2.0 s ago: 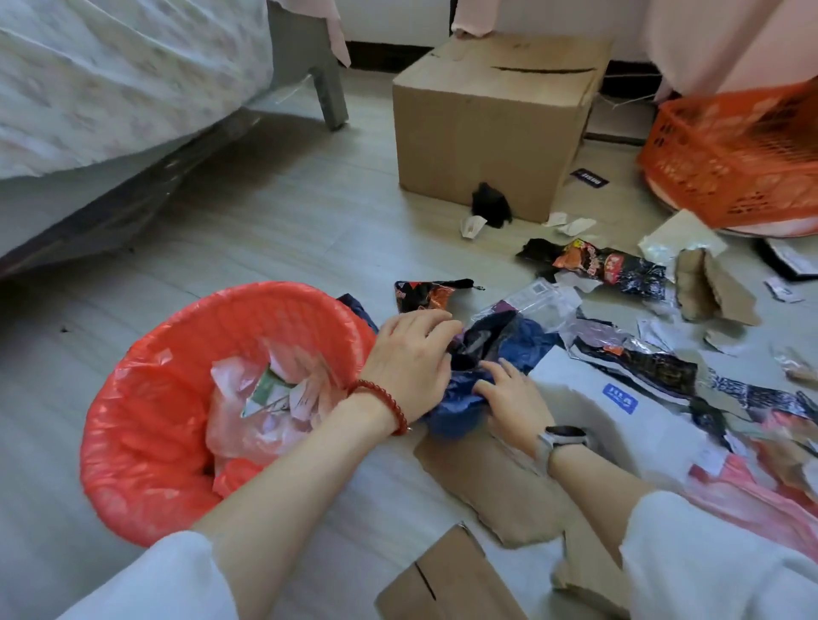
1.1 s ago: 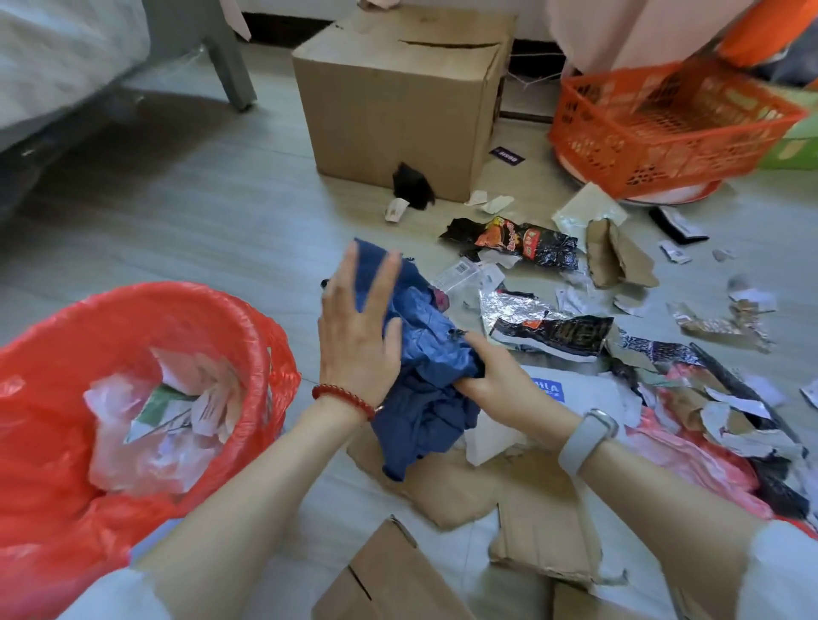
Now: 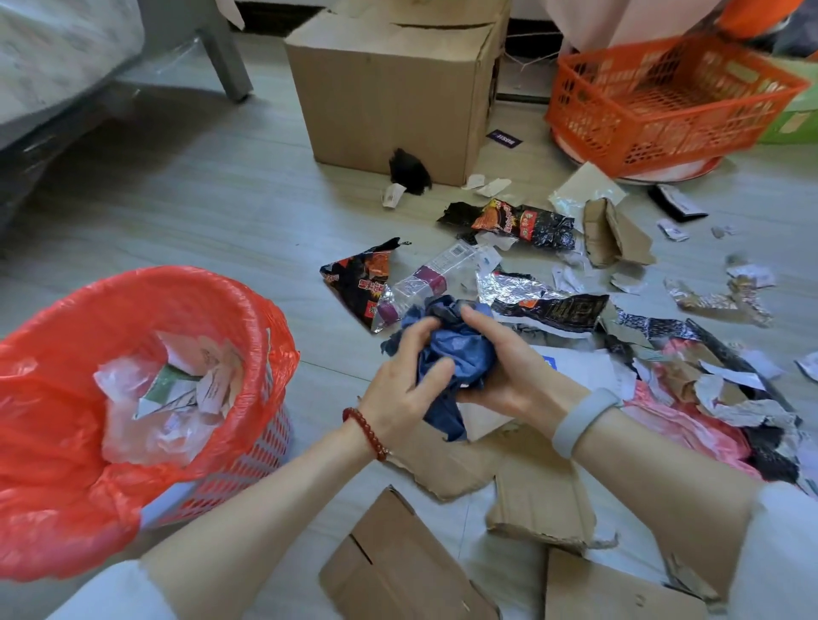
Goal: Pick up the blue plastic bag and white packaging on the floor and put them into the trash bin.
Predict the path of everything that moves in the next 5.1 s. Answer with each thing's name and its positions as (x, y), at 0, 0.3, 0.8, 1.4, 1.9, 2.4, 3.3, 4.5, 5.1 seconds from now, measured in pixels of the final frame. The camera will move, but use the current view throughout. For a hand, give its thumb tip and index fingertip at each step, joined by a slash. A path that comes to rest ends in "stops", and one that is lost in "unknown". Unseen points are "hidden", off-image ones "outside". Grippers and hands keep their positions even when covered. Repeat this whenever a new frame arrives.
blue plastic bag: (450, 352) (449, 335) (441, 345) (43, 368) (191, 434) (137, 396) stops
white packaging with blue label: (575, 373) (575, 373) (575, 373) (575, 373) (575, 373) (575, 373) (536, 381) (245, 244) (227, 443)
left hand: (457, 358)/(449, 314) (474, 340)/(419, 272) (440, 347)/(417, 298) (17, 350)/(1, 316) (0, 380)/outside (31, 310)/(26, 285) (511, 354)/(526, 340) (55, 249)/(67, 237) outside/(8, 347)
right hand: (457, 308)/(429, 327) (454, 311)/(434, 304) (435, 317)/(429, 297) (81, 377)/(36, 321) (189, 479)/(160, 436) (110, 337)/(115, 324) (573, 400)/(572, 333) (252, 209)/(201, 143) (237, 435)/(219, 426)

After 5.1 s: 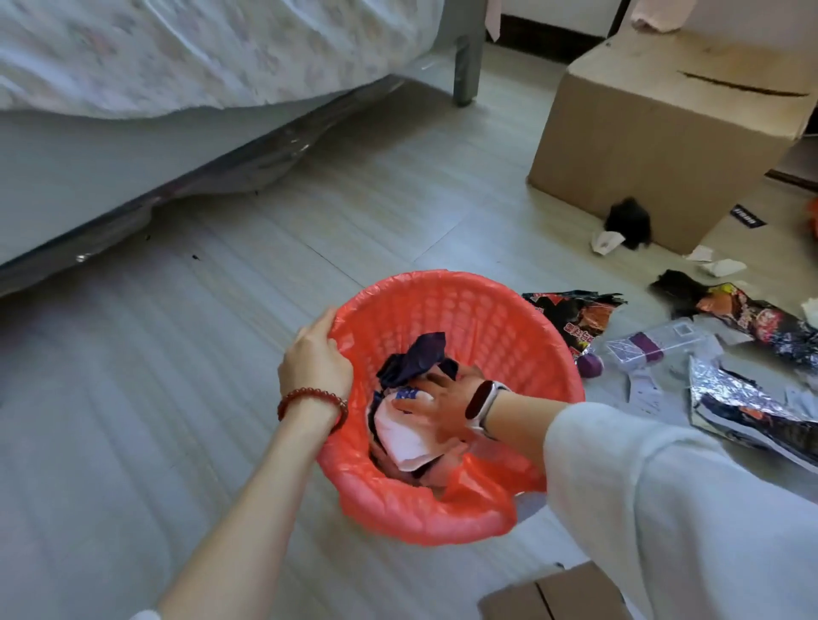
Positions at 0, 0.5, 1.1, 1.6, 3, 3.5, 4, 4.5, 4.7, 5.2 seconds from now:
white packaging with blue label: (409, 428) (515, 393) stops
clear plastic pouch: (676, 460) (676, 460) (676, 460) (666, 459) outside (726, 481) (728, 480) (735, 470) (735, 470) (728, 478)
left hand: (326, 339)/(334, 301) (537, 306)/(522, 274) (720, 498)/(709, 452) (687, 479)/(674, 434) (802, 473)/outside (764, 555)/(767, 547) (800, 581)/(769, 519) (771, 557)/(799, 482) (776, 534)/(783, 452) (724, 499)/(718, 466)
right hand: (447, 435)/(423, 417) (667, 322)/(634, 293) outside outside outside outside outside outside outside outside

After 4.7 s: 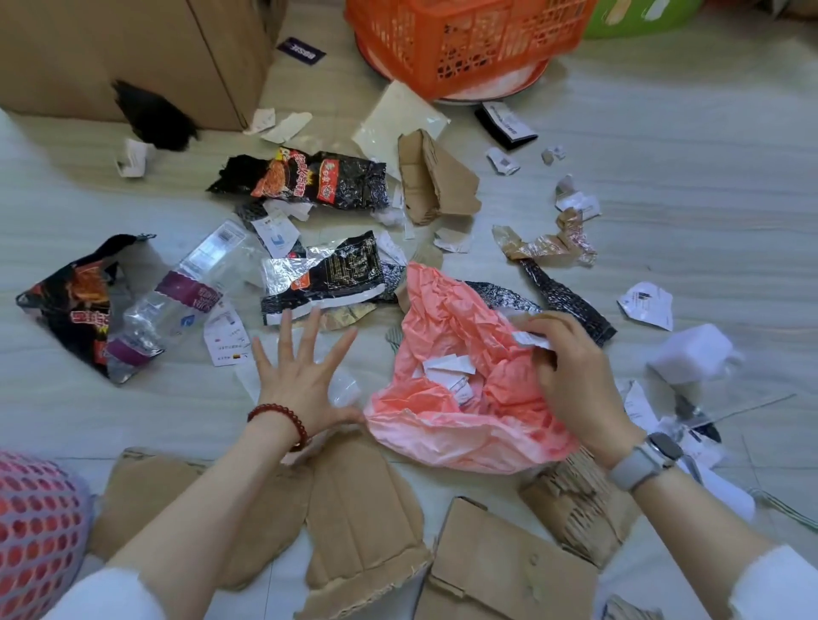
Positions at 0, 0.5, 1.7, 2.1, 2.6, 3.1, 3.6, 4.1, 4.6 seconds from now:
pink plastic bag: (460, 384) (436, 396) (232, 129) outside outside outside outside outside hidden
clear plastic pouch: (300, 377) (299, 393) outside outside hidden hidden hidden hidden hidden
left hand: (371, 408)/(351, 322) (332, 400)/(326, 365) outside/(19, 54) outside outside outside outside outside outside
right hand: (542, 349)/(523, 323) (460, 412)/(456, 389) (288, 240)/(283, 183) outside outside outside outside outside unknown

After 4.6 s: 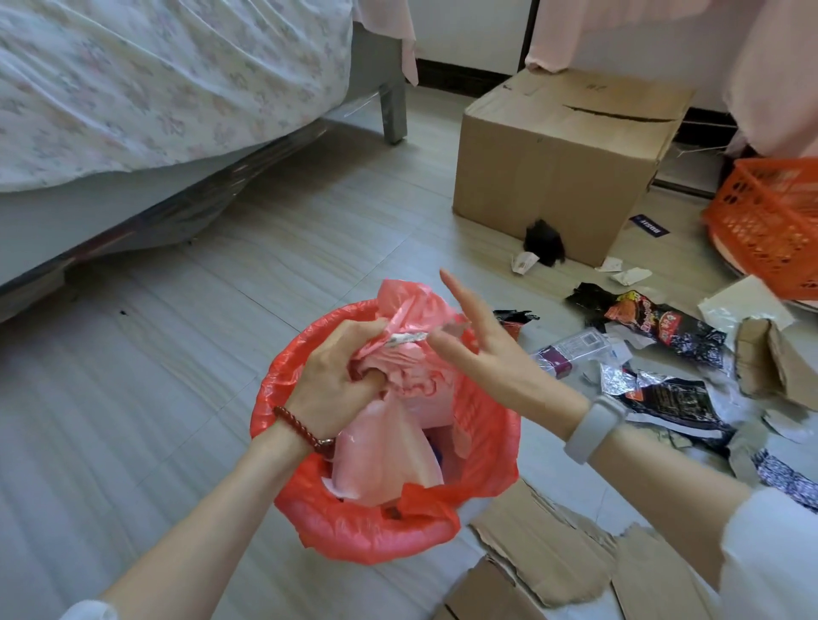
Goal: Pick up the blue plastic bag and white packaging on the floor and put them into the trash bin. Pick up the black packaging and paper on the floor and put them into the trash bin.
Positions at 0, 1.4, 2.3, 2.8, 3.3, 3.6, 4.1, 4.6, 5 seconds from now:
pink plastic bag: (412, 352) hidden (384, 426) (414, 421) stops
black bubble wrap piece: hidden hidden hidden hidden outside outside outside outside (731, 570)

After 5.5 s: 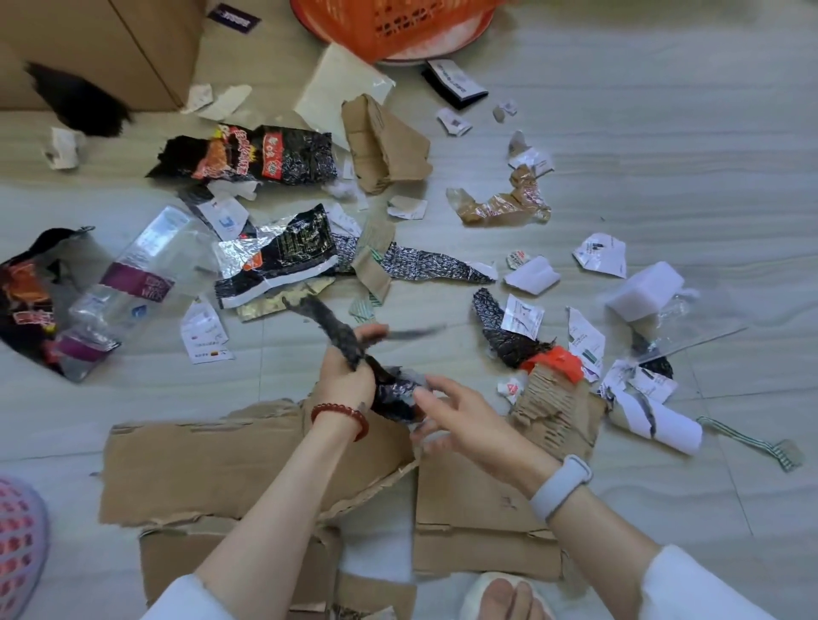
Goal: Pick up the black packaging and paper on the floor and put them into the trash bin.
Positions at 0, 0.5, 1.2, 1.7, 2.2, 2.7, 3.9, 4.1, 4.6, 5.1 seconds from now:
trash bin with red liner: (19, 543) (19, 543) (19, 543) (19, 543) (19, 543) (19, 543) (19, 543) outside (152, 311) (116, 354)
black bubble wrap piece: (383, 377) (409, 363) (374, 363) (359, 324) (304, 318) (204, 274) outside stops
black bubble wrap scrap with white paper: (511, 326) (511, 326) (503, 320) (513, 310) (427, 298) (379, 305) (59, 249) stops
left hand: (355, 359)/(384, 325) (405, 347)/(408, 367) (386, 366)/(374, 382) (362, 336)/(369, 297) (305, 332)/(301, 330) (222, 282)/(182, 291) outside outside outside (127, 146)/(140, 121)
right hand: (411, 391)/(411, 376) (447, 349)/(424, 355) (476, 352)/(503, 301) (496, 322)/(505, 300) (444, 321)/(435, 278) (359, 309)/(366, 300) outside outside (30, 250)/outside (285, 130)/(268, 139)

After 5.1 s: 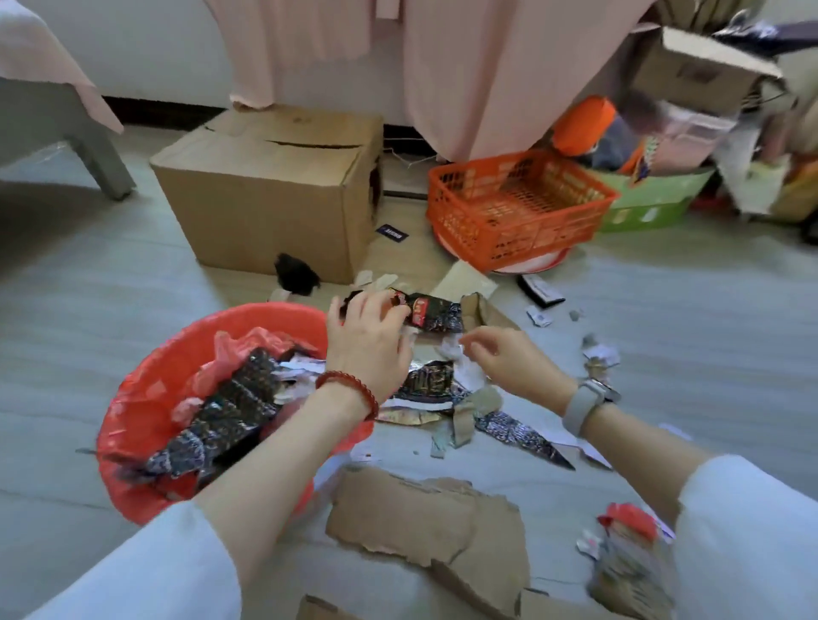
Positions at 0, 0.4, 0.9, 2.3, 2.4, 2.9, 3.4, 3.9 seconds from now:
red plastic scrap: (629, 519) (629, 519) (629, 519) (583, 534) (580, 529) (575, 493) (597, 500) (574, 524)
curled white label paper: (740, 611) (740, 611) (740, 611) (705, 584) (697, 586) (694, 595) outside outside
left hand: (402, 341)/(402, 326) (584, 470)/(585, 454) (584, 565)/(616, 497) (551, 525)/(565, 526) (546, 519)/(561, 521) (552, 499)/(567, 481) (603, 513)/(595, 516) (567, 537)/(579, 515)
right hand: (473, 339)/(456, 338) (695, 493)/(672, 484) outside/(697, 570) outside/(702, 601) (705, 618)/(690, 593) (704, 617)/(682, 583) outside outside

